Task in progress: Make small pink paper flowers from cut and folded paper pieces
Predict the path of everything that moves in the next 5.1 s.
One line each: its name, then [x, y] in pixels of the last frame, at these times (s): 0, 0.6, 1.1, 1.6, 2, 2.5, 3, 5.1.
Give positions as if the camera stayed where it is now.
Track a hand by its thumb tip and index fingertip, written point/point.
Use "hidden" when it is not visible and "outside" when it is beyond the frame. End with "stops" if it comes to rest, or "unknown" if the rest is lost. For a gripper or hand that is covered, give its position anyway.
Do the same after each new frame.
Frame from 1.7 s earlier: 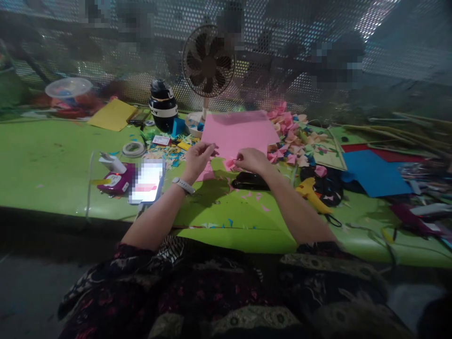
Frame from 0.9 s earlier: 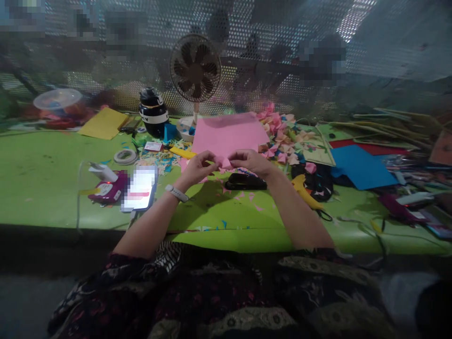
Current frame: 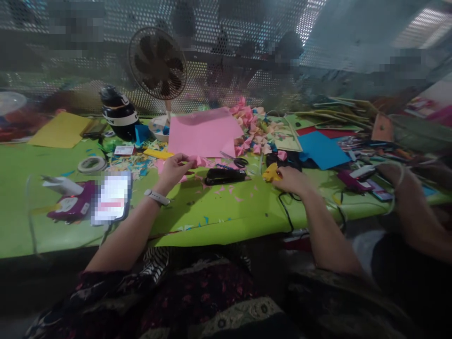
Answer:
yellow hot glue gun: [273, 173] [266, 155] [233, 142] [222, 163] [222, 164] [222, 163] [223, 164] hidden
right hand: [273, 181]/[277, 177] [263, 165]/[265, 159] [231, 149]/[226, 150] [212, 174]/[213, 172] stops

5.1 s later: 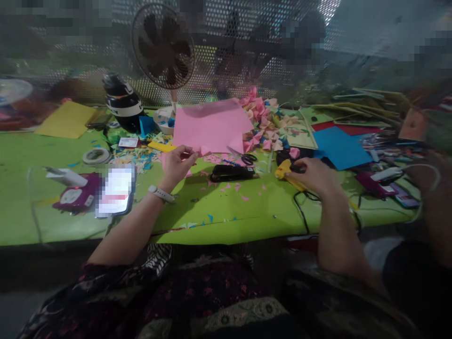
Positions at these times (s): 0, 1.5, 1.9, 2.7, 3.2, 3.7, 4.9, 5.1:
folded pink paper petal piece: [201, 152] hidden hidden [209, 157] [209, 158] stops
folded pink paper petal piece: hidden [218, 149] [218, 151] [217, 153] [214, 157] [212, 159] stops
left hand: [198, 155]/[194, 156] [203, 176]/[200, 170] [203, 174]/[200, 172] [208, 162]/[206, 163] stops

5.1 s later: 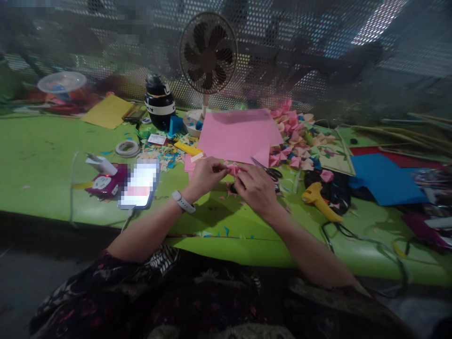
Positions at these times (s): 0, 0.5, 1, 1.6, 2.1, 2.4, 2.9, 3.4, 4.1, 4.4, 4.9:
folded pink paper petal piece: [232, 169] [232, 169] [232, 169] [232, 170] [231, 170] [231, 170] [231, 170] [232, 170] [232, 158] [233, 156] [233, 162]
folded pink paper petal piece: [236, 170] [236, 170] [236, 170] [236, 171] [236, 170] [236, 171] [236, 171] [236, 171] [241, 159] [242, 157] [241, 163]
left hand: [230, 170]/[228, 173] [229, 172]/[228, 176] [230, 170]/[228, 173] [229, 172]/[227, 175] [229, 172]/[227, 175] [229, 173]/[227, 176] [228, 173]/[227, 174] [229, 172]/[228, 174] [226, 163]/[227, 159] [231, 163]/[228, 161] [233, 165]/[229, 166]
right hand: [236, 178]/[234, 175] [236, 177]/[234, 175] [236, 177]/[234, 176] [236, 177]/[233, 176] [236, 178]/[233, 175] [236, 178]/[233, 176] [236, 178]/[232, 177] [236, 178]/[232, 177] [243, 167]/[240, 165] [244, 166]/[240, 164] [245, 167]/[243, 167]

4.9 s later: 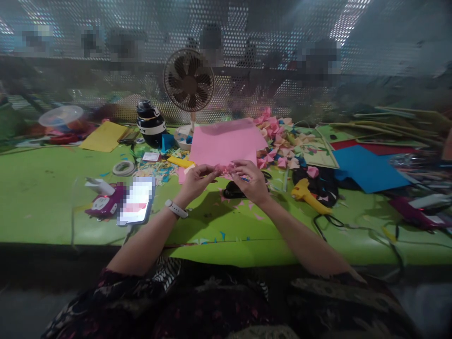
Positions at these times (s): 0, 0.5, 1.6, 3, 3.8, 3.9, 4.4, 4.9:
left hand: [220, 173]/[218, 174] [223, 175]/[219, 175] [224, 177]/[222, 177] [225, 176]/[221, 177] [220, 173]/[219, 173] [220, 173]/[219, 172] [217, 170]/[217, 169] [215, 170]/[215, 165]

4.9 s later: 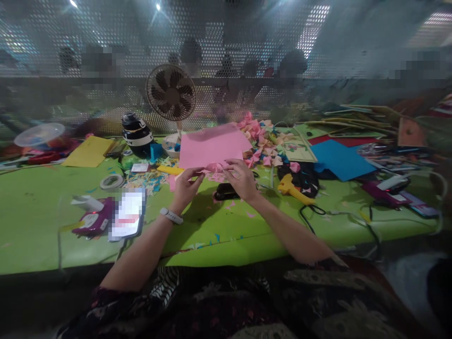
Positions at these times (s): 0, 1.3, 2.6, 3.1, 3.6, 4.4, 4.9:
folded pink paper petal piece: [210, 169] [228, 154] hidden hidden hidden hidden hidden
folded pink paper petal piece: [219, 168] [237, 151] hidden hidden hidden hidden hidden
small white eraser: [180, 175] [180, 175] [180, 175] [180, 175] [184, 171] [191, 163] hidden
small pink paper square: hidden [176, 182] [176, 182] [176, 182] [175, 184] [191, 173] [211, 189]
left hand: [205, 175]/[204, 169] [204, 178]/[207, 176] [209, 182]/[214, 180] [226, 207]/[234, 203] [227, 208]/[237, 204] [220, 189]/[226, 184] [213, 179]/[217, 178]
right hand: [225, 170]/[223, 171] [241, 159]/[236, 158] [264, 151]/[263, 150] [213, 167]/[211, 166] [178, 186]/[178, 181] [189, 164]/[187, 164] [223, 198]/[215, 194]

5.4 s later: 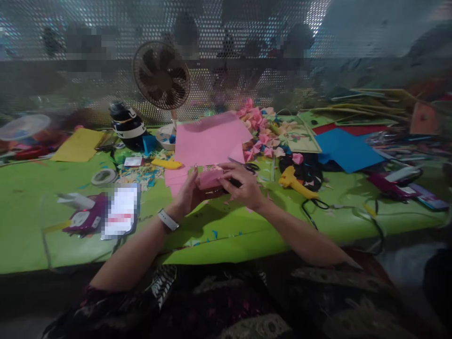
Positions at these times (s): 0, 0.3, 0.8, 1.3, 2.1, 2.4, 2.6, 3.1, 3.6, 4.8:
small pink paper square: [210, 178] [210, 180] [207, 182] [207, 182] [212, 180] [212, 180] [212, 179] [214, 176] [212, 173] [216, 170]
left hand: [202, 168]/[219, 175] [220, 186]/[224, 177] [220, 183]/[226, 182] [219, 183]/[224, 182] [219, 181]/[220, 183] [219, 181]/[220, 184] [218, 180]/[220, 182] [217, 181]/[215, 186] [214, 177]/[211, 181] [209, 171]/[211, 173]
right hand: [220, 180]/[219, 182] [223, 177]/[222, 180] [220, 178]/[223, 176] [220, 178]/[223, 175] [221, 174]/[227, 176] [221, 174]/[228, 176] [219, 175]/[228, 182] [218, 179]/[226, 184] [222, 181]/[226, 183] [220, 176]/[222, 181]

